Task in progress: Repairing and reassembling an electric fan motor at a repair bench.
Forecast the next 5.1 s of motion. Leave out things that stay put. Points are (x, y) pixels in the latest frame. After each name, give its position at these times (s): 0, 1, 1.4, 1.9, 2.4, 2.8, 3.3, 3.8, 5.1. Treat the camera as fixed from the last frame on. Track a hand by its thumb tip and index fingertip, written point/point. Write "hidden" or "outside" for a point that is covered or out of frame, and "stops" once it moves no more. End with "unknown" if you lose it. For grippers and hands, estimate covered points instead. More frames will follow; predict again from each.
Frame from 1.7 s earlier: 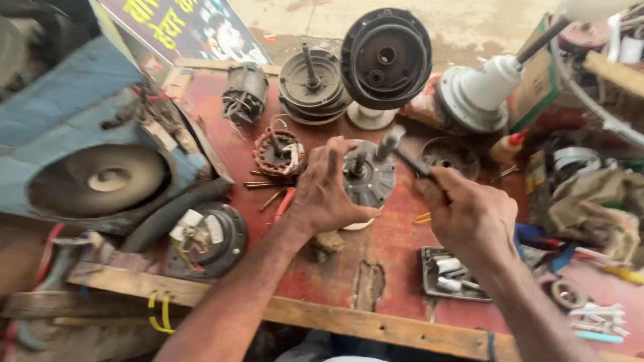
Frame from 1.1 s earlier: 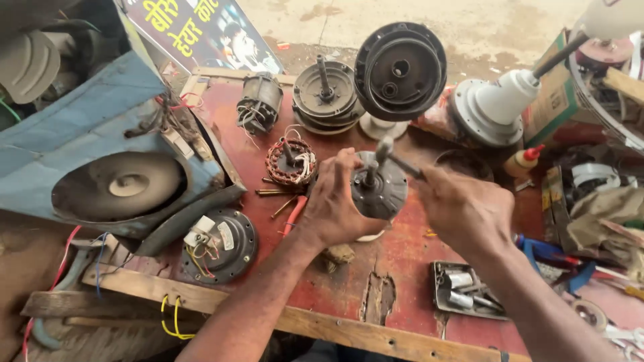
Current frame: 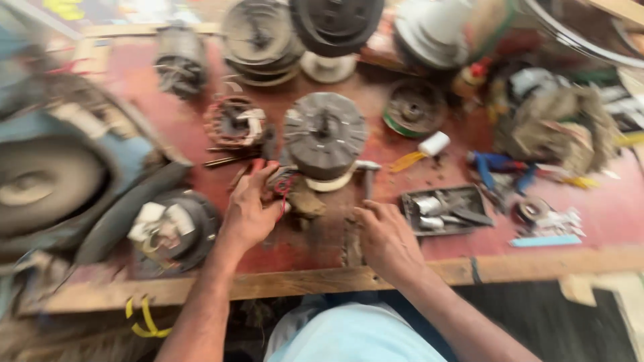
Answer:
small metal hammer with dark handle: (368, 183) (368, 183) (368, 183) (368, 183) (373, 194) (425, 165) (414, 156) (341, 126) (402, 114)
small steel punch: hidden (469, 219) (480, 210) (410, 213) (283, 139) (303, 133) (307, 135) (316, 135) (329, 134)
left hand: (280, 195)/(270, 165) (420, 217)/(423, 218) (459, 231)/(457, 230) (422, 215)/(419, 209) (294, 141)/(291, 136) (316, 140)/(314, 142) (319, 139)/(308, 140) (324, 143)/(312, 149) (341, 141)/(330, 141)
right hand: (363, 230)/(357, 209) (480, 228)/(481, 218) (491, 217)/(492, 207) (427, 208)/(423, 202) (369, 216)/(386, 206) (429, 196)/(435, 179) (433, 191)/(431, 157) (390, 147)/(379, 116) (430, 145)/(426, 108)

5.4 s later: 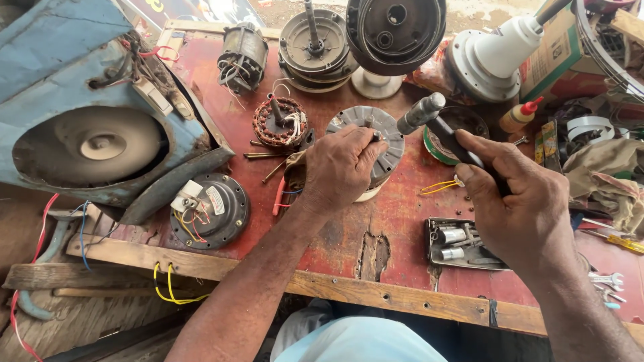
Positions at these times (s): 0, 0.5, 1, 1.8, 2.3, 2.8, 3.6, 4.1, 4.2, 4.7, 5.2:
small metal hammer with dark handle: (444, 133) (426, 121) (496, 88) (429, 135) (386, 120) (402, 103) (418, 100) (394, 98) (381, 87) (361, 67) (442, 105)
small steel punch: (375, 137) (382, 137) (371, 110) (339, 120) (341, 122) (329, 113) (328, 117) (337, 118) (343, 120) (349, 127) (356, 137)
left hand: (385, 142)/(373, 145) (389, 145)/(378, 147) (383, 111)/(373, 107) (349, 127)/(341, 125) (352, 128)/(344, 127) (334, 109)/(333, 113) (339, 121)/(340, 121) (348, 124)/(342, 123) (353, 129)/(344, 129) (356, 133)/(344, 134) (366, 146)/(356, 142)
right hand: (465, 165)/(463, 134) (458, 164)/(445, 136) (504, 132)/(517, 102) (456, 172)/(460, 143) (430, 150)/(427, 119) (442, 145)/(440, 113) (451, 149)/(455, 121) (438, 143)/(436, 113) (429, 137)/(426, 106) (445, 102)/(438, 85) (472, 152)/(482, 128)

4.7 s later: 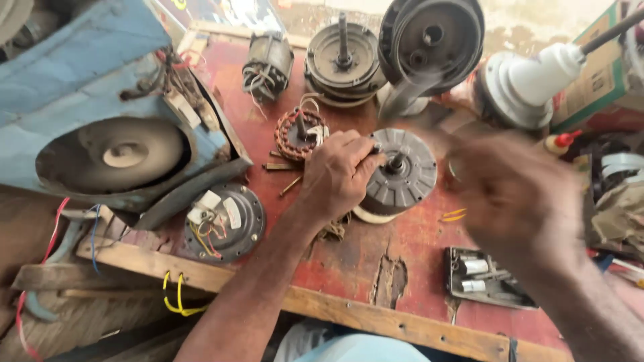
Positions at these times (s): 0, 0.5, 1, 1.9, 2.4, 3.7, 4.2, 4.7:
small metal hammer with dark handle: (418, 113) (497, 151) (483, 165) (455, 161) (440, 164) (520, 244) (528, 254) (518, 251)
small steel punch: (375, 149) (383, 161) (380, 159) (385, 161) (391, 162) (466, 249) hidden hidden
left hand: (383, 156)/(369, 155) (394, 172)/(383, 166) (390, 166)/(382, 162) (395, 170)/(378, 172) (398, 173)/(386, 170) (468, 257)/(453, 247) (470, 283)/(487, 247) (434, 277)/(421, 258)
right hand: (492, 141)/(485, 122) (510, 191)/(524, 166) (499, 199)/(508, 171) (479, 193)/(485, 164) (490, 186)/(492, 174) (502, 264)/(502, 245) (518, 270)/(520, 258) (492, 247)/(515, 217)

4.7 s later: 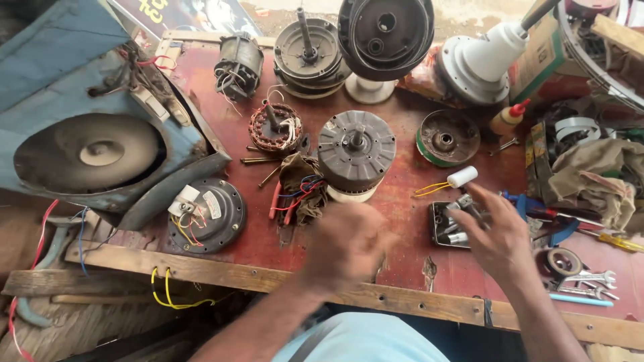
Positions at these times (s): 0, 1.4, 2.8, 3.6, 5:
small metal hammer with dark handle: (471, 211) (463, 191) (473, 212) (469, 181) (404, 235)
grey ribbed motor end cover: (356, 148) (356, 148) (356, 148) (360, 152) (414, 202)
left hand: (396, 242)/(381, 225) (361, 194)/(346, 92) (364, 194)/(339, 87) (366, 190)/(355, 103) (350, 159)/(412, 169)
right hand: (454, 214)/(474, 186) (380, 187)/(384, 145) (479, 226)/(496, 224) (443, 192)/(444, 192) (456, 194)/(443, 180)

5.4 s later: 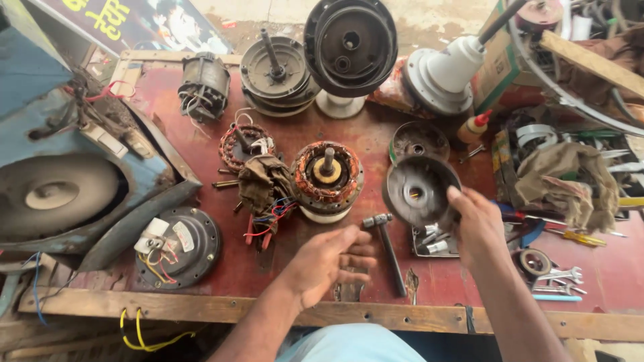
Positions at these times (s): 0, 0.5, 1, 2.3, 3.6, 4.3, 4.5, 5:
grey ribbed motor end cover: (423, 191) (386, 138) (373, 133) stops
motor stator with copper windings: (328, 176) (328, 176) (328, 176) (333, 163) stops
motor rotor with steel shaft: (327, 170) (327, 170) (327, 170) (327, 170) (335, 155) stops
left hand: (353, 226)/(370, 238) (296, 240)/(315, 242) (277, 200)/(285, 196) (328, 206)/(300, 148) (319, 195)/(309, 171) (319, 195)/(309, 173) (321, 197)/(310, 167) (327, 204)/(308, 156)
right hand: (453, 191)/(445, 188) (404, 144)/(404, 144) (405, 192)/(407, 184) (352, 175)/(357, 145) (342, 153)/(348, 141) (339, 156)/(350, 143) (344, 157)/(356, 147) (339, 153)/(349, 141)

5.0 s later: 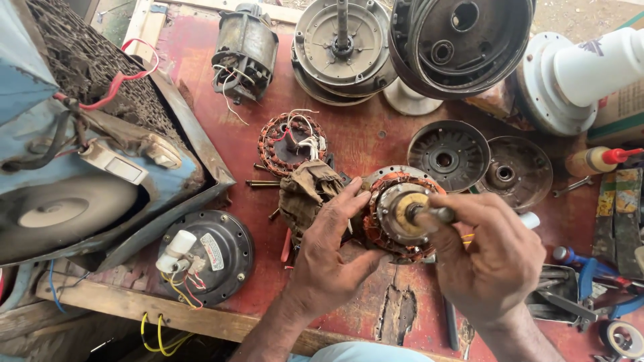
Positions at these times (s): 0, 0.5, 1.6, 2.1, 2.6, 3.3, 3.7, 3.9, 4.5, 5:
motor stator with copper windings: (401, 212) (400, 218) (400, 222) (400, 214) (404, 214) (416, 246) (450, 292) (469, 312) (450, 317) (459, 351)
motor rotor with steel shaft: (410, 211) (410, 216) (404, 222) (400, 208) (405, 209) (397, 228) (480, 314) (492, 318) outside (472, 358)
left hand: (383, 257)/(366, 193) (382, 260)/(365, 196) (374, 253)/(375, 233) (399, 269)/(380, 176) (407, 273)/(390, 195) (420, 351)/(390, 185) outside/(430, 220) outside/(458, 241) (335, 333)/(434, 293) outside/(469, 303)
right hand: (422, 213)/(439, 199) (421, 220)/(439, 203) (412, 223)/(422, 206) (443, 214)/(431, 182) (452, 207)/(438, 181) (518, 243)/(490, 199) outside/(573, 289) (491, 356)/(546, 334) outside outside/(622, 317)

